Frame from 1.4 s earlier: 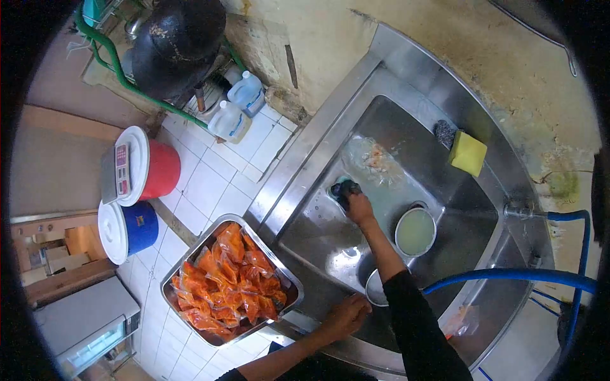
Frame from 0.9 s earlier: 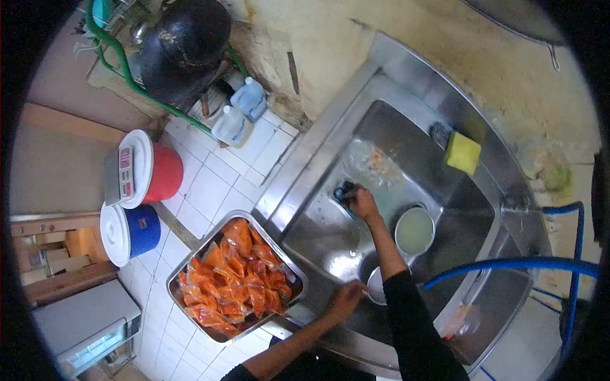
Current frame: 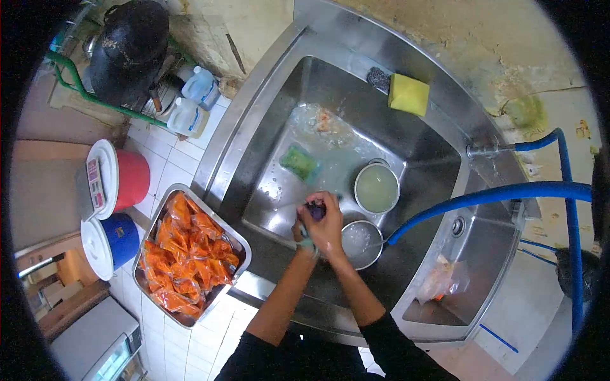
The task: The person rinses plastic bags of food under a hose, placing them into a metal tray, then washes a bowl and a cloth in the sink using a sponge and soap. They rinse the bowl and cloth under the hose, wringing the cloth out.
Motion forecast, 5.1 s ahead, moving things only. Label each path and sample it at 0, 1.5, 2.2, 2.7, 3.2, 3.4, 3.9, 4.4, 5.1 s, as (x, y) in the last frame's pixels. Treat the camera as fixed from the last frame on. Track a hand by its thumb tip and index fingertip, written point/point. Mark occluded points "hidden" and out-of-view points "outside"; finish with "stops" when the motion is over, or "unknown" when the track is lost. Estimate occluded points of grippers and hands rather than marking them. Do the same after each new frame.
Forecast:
purple and black cloth: (314, 213) (336, 209) (333, 234) (374, 238) (379, 241) (379, 240) (380, 247) (368, 241) (378, 243)
left hand: (304, 206)/(318, 203) (316, 214)/(321, 195) (326, 223)/(327, 232) (381, 240)/(376, 231) (376, 219)/(372, 236) (377, 223)/(373, 237) (367, 249)/(365, 241) (364, 224)/(365, 234) (380, 224)/(378, 232)
right hand: (306, 204)/(315, 201) (351, 182)/(349, 184) (340, 226)/(338, 229) (383, 242)/(379, 241) (384, 236)/(380, 243) (383, 238)/(379, 246) (406, 225)/(396, 222) (373, 235)/(377, 239) (382, 244)/(376, 249)

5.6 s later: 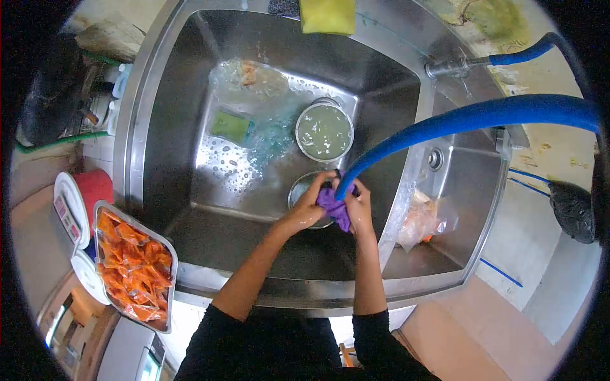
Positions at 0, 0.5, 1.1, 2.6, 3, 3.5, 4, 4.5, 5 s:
purple and black cloth: (335, 203) (329, 199) (335, 202) (319, 192) (320, 217) (327, 222) (324, 206) (318, 196) (330, 208)
left hand: (322, 205)/(330, 175) (325, 180)/(330, 192) (327, 182)/(327, 185) (295, 187)/(295, 177) (313, 195)/(324, 201) (323, 199)/(326, 203) (309, 180)/(322, 186) (317, 185)/(318, 189) (323, 190)/(330, 204)
right hand: (340, 185)/(339, 178) (337, 190)/(332, 193) (364, 181)/(353, 187) (349, 191)/(352, 179) (324, 182)/(326, 190) (328, 188)/(326, 188) (330, 195)/(328, 187) (328, 182)/(330, 191) (341, 185)/(337, 189)

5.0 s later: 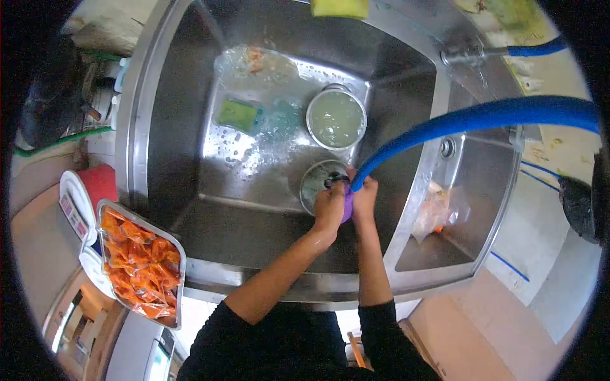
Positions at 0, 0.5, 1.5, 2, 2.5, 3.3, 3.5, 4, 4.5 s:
purple and black cloth: (344, 198) (345, 183) (340, 196) (345, 183) (337, 191) (338, 194) (322, 186) (319, 172) (339, 175)
left hand: (337, 180)/(344, 194) (336, 180)/(332, 173) (325, 178)/(333, 180) (331, 170)/(336, 167) (337, 175)/(339, 186) (313, 194)/(314, 166) (306, 197)/(318, 169) (311, 198)/(312, 176) (346, 206)/(351, 199)
right hand: (354, 174)/(350, 178) (372, 170)/(367, 163) (365, 184)/(363, 179) (370, 176)/(361, 171) (348, 175)/(346, 189) (362, 198)/(361, 193) (346, 182)/(350, 178) (347, 191)/(343, 175) (366, 185)/(354, 178)

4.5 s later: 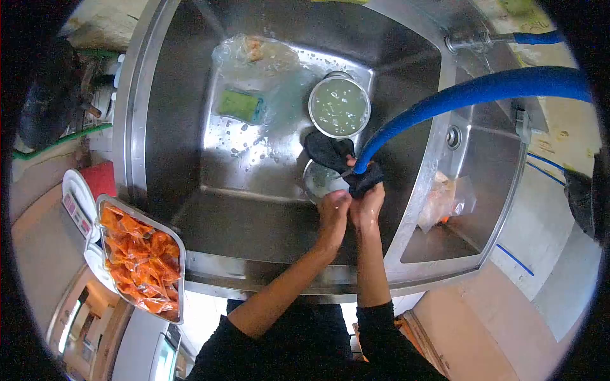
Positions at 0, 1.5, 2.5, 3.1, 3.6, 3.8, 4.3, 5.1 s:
purple and black cloth: (343, 164) (343, 197) (329, 169) (335, 179) (344, 174) (345, 189) (341, 182) (350, 216)
left hand: (350, 195)/(356, 188) (328, 151)/(329, 159) (308, 143)/(329, 150) (331, 159)/(346, 159) (337, 157)/(344, 159) (331, 162)/(336, 164) (328, 164)/(330, 190) (366, 249)/(362, 243)
right hand: (371, 173)/(359, 167) (390, 210)/(380, 220) (332, 165)/(330, 160) (334, 181)/(336, 163) (343, 176)/(346, 168) (350, 181)/(344, 180) (355, 163)/(345, 171) (322, 187)/(327, 200)

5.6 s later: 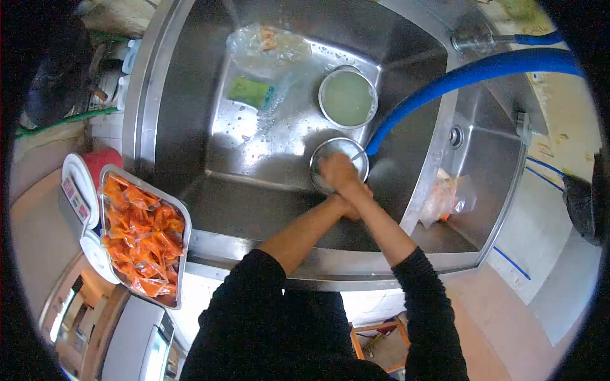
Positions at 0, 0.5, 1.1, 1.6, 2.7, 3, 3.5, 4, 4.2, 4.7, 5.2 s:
purple and black cloth: (348, 190) (370, 166) (363, 157) (349, 162) (351, 162) (349, 173) (358, 213) (325, 194) (316, 190) (275, 170) (260, 216)
small steel bowl: (339, 166) (339, 166) (339, 166) (339, 166) (339, 166) (339, 166) (339, 166) (339, 166) (339, 166) (335, 168) (323, 164)
left hand: (361, 215)/(360, 205) (381, 158)/(368, 162) (357, 142)/(354, 144) (341, 149)/(345, 154) (338, 145)/(345, 148) (322, 140)/(332, 151) (384, 224)/(360, 222) (341, 222)/(336, 219) (338, 214)/(333, 212) (300, 183)/(289, 191) (281, 221)/(266, 238)
right hand: (324, 163)/(331, 165) (364, 141)/(353, 145) (354, 148)/(362, 134) (333, 153)/(336, 151) (353, 146)/(351, 165) (386, 145)/(374, 169) (325, 153)/(342, 163) (294, 167)/(303, 176) (295, 157)/(298, 167) (352, 148)/(359, 147) (329, 157)/(329, 137)

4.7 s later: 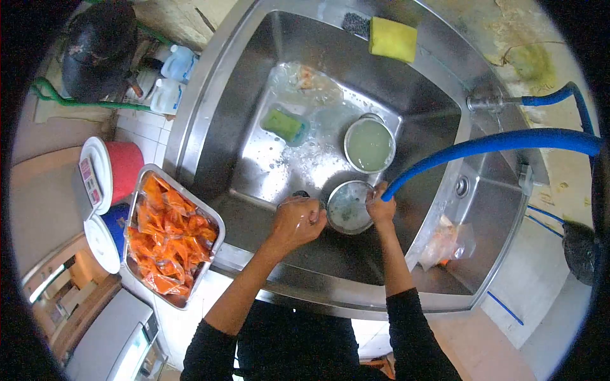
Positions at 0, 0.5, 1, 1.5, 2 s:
purple and black cloth: (303, 203) (289, 239) (291, 239) (302, 235) (314, 240)
small steel bowl: (350, 207) (340, 203) (339, 218) (350, 200) (346, 204)
left hand: (322, 217)/(312, 222) (306, 246)/(291, 258) (311, 254)/(295, 264) (322, 249)/(308, 256) (328, 254)/(316, 256)
right hand: (367, 191)/(373, 191) (347, 197)/(349, 179) (330, 186)/(331, 182) (368, 212)/(390, 196) (361, 192)/(367, 186)

